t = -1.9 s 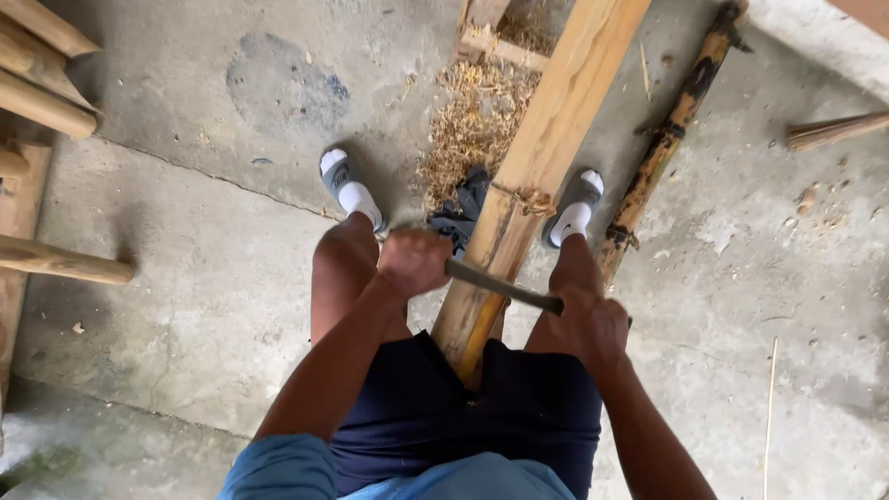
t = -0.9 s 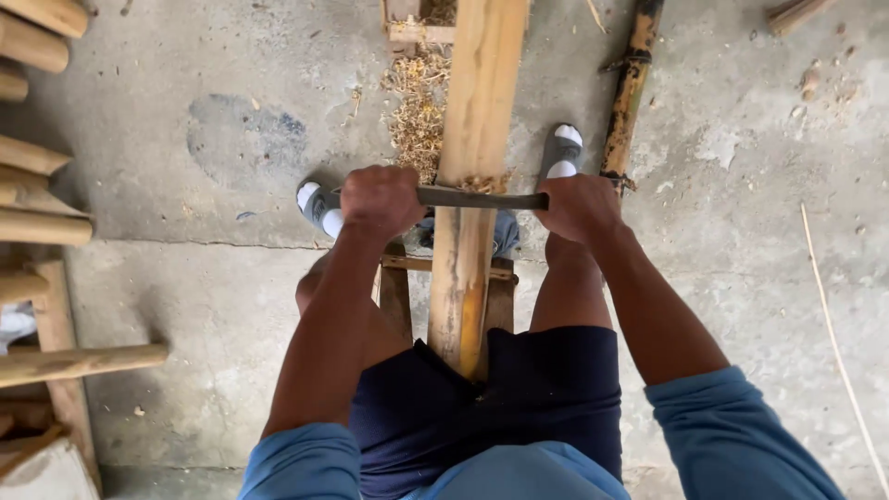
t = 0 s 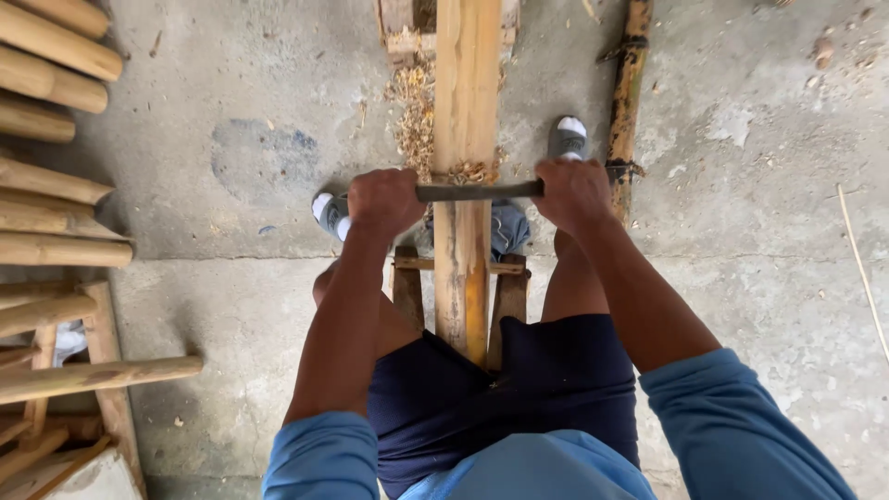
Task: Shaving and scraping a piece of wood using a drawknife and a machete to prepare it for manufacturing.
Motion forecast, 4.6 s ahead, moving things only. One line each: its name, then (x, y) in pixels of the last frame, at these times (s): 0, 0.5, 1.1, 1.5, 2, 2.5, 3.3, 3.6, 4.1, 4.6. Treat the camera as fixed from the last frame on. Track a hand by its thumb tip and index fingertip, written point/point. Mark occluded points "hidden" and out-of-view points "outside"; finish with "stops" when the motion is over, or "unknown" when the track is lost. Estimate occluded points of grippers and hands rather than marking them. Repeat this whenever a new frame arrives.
long metal machete with dark handle: (475, 192) (470, 173) (463, 190) (468, 219) (468, 185) (471, 248) (465, 245) (465, 200) (464, 210) (455, 177)
left hand: (423, 199)/(407, 198) (435, 184)/(405, 178) (431, 193)/(403, 193) (433, 225)/(407, 221) (434, 190)/(407, 187) (437, 257)/(413, 253) (439, 250)/(412, 240) (443, 210)/(416, 198) (435, 221)/(411, 206) (431, 193)/(408, 183)
right hand: (524, 194)/(540, 189) (479, 180)/(503, 180) (475, 195)/(505, 200) (478, 223)/(506, 230) (482, 186)/(506, 188) (482, 257)/(510, 262) (478, 251)/(508, 255) (479, 211)/(508, 215) (475, 217)/(506, 220) (465, 192)/(498, 190)

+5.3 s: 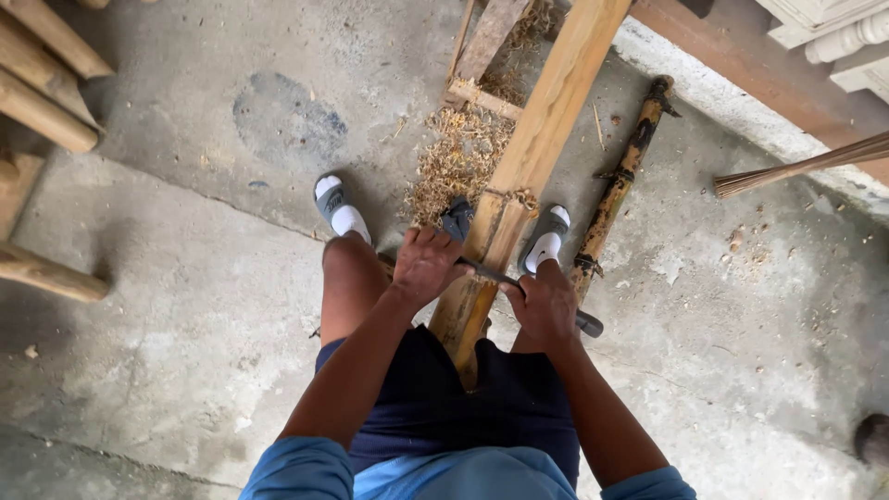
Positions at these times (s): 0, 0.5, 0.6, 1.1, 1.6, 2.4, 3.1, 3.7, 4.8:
long metal machete with dark handle: (497, 276) (512, 220) (508, 223) (490, 276) (512, 238) (512, 214) (524, 234) (528, 254) (500, 290)
left hand: (469, 274)/(453, 254) (483, 216)/(466, 200) (479, 221)/(464, 206) (465, 271)/(447, 258) (484, 237)/(464, 223) (486, 211)/(474, 199) (493, 229)/(481, 222) (504, 245)/(487, 236) (455, 280)/(459, 264)
right hand: (502, 284)/(526, 296) (515, 226)/(536, 237) (510, 232)/(532, 243) (496, 284)/(516, 298) (516, 249)/(534, 264) (518, 230)/(535, 245) (532, 244)/(547, 252) (533, 263)/(549, 275) (529, 312)/(543, 291)

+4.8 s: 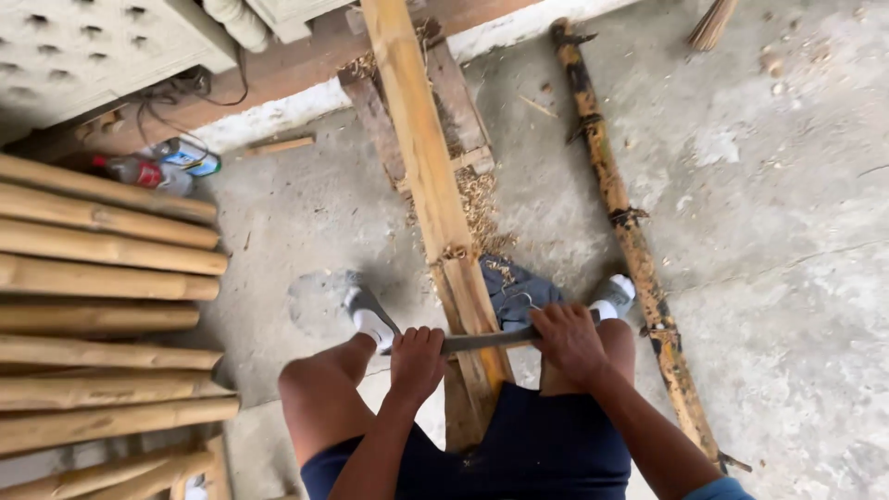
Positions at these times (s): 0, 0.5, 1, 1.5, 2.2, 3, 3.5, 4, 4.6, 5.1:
long metal machete with dark handle: (492, 339) (451, 237) (454, 225) (460, 236) (469, 305) (457, 281) (443, 244) (440, 241) (445, 260) (451, 275)
left hand: (446, 356)/(440, 341) (403, 242)/(389, 224) (426, 230)/(404, 232) (434, 243)/(413, 244) (420, 312)/(411, 306) (404, 269)/(401, 264) (395, 235)/(385, 235) (395, 233)/(388, 230) (398, 244)/(391, 241) (401, 261)/(393, 256)
right hand: (535, 340)/(534, 312) (494, 249)/(510, 253) (486, 235)/(508, 248) (490, 249)/(506, 259) (527, 306)/(532, 303) (508, 286)/(513, 287) (501, 252)/(508, 253) (496, 257)/(505, 257) (496, 277)/(511, 282) (506, 295)/(512, 292)

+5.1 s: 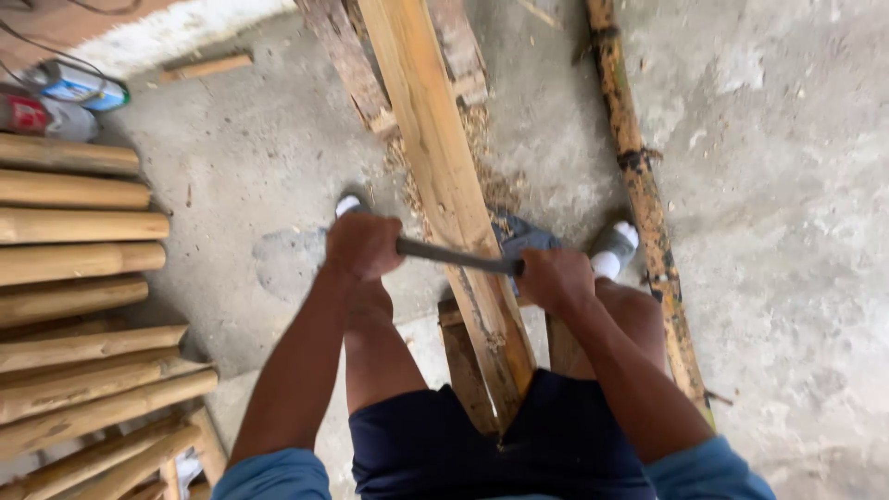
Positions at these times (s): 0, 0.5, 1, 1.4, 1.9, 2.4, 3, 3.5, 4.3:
long metal machete with dark handle: (458, 258) (456, 244) (448, 221) (470, 280) (480, 321) (478, 305) (466, 277) (473, 291) (455, 262)
left hand: (399, 248)/(389, 243) (404, 231)/(389, 228) (396, 220)/(383, 212) (417, 264)/(405, 262) (426, 313)/(417, 307) (425, 302)/(409, 303) (405, 267)/(397, 266) (413, 284)/(405, 281) (391, 253)/(384, 248)
right hand: (523, 275)/(529, 269) (522, 268)/(528, 263) (518, 248)/(528, 251) (528, 300)/(540, 298) (542, 340)/(547, 335) (540, 316)/(548, 311) (529, 291)/(533, 288) (533, 305)/(541, 303) (511, 288)/(519, 278)

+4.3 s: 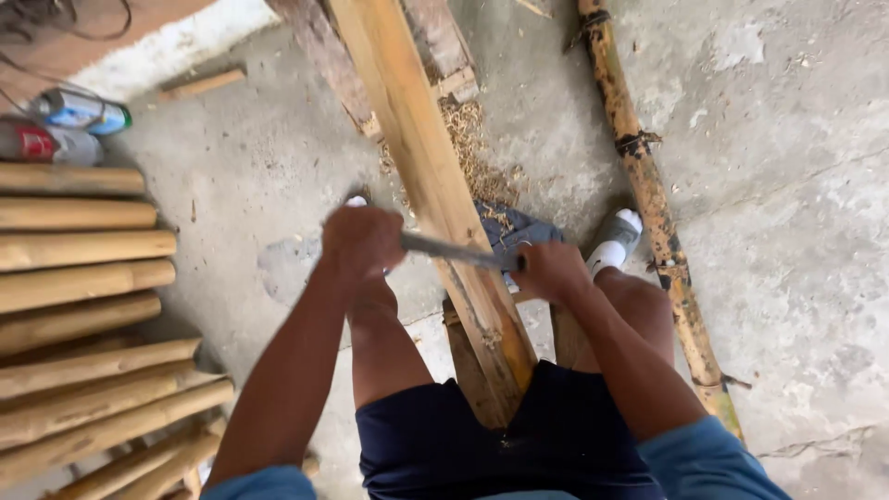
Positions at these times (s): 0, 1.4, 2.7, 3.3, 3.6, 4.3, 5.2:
long metal machete with dark handle: (456, 251) (457, 270) (466, 264) (474, 284) (466, 223) (460, 250) (456, 226)
left hand: (390, 245)/(384, 240) (401, 262)/(390, 266) (407, 255)/(400, 256) (411, 285)/(406, 282) (401, 228)/(394, 226) (401, 240)/(389, 247) (397, 234)/(383, 239)
right hand: (515, 276)/(522, 265) (516, 285)/(524, 280) (521, 301)/(525, 290) (530, 302)/(537, 294) (527, 239)/(532, 233) (520, 277)/(527, 269) (514, 237)/(521, 234)

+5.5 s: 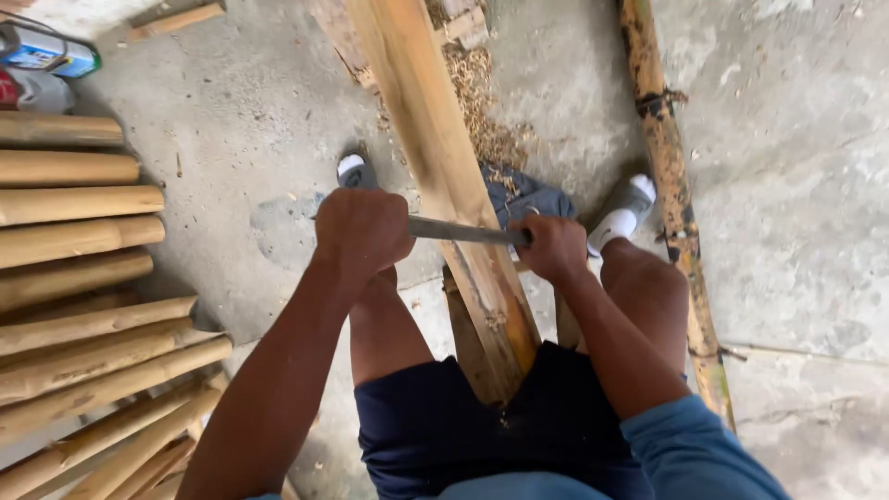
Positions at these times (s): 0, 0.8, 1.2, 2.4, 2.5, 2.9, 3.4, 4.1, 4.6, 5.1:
long metal machete with dark handle: (456, 232) (453, 218) (451, 222) (470, 254) (467, 255) (465, 250) (437, 167) (461, 202) (455, 165) (476, 241)
left hand: (394, 231)/(384, 236) (387, 227)/(380, 231) (381, 211)/(373, 214) (407, 249)/(398, 253) (400, 246)/(393, 252) (404, 244)/(397, 252) (398, 184)/(361, 186) (436, 202)/(403, 199) (429, 190)/(403, 184) (450, 233)/(425, 222)
right hand: (515, 245)/(516, 235) (518, 232)/(514, 221) (511, 230)/(514, 223) (516, 255)/(520, 251) (515, 246)/(524, 248) (516, 241)/(525, 248) (494, 182)/(510, 184) (510, 217)/(525, 226) (502, 214)/(524, 224) (513, 261)/(531, 268)

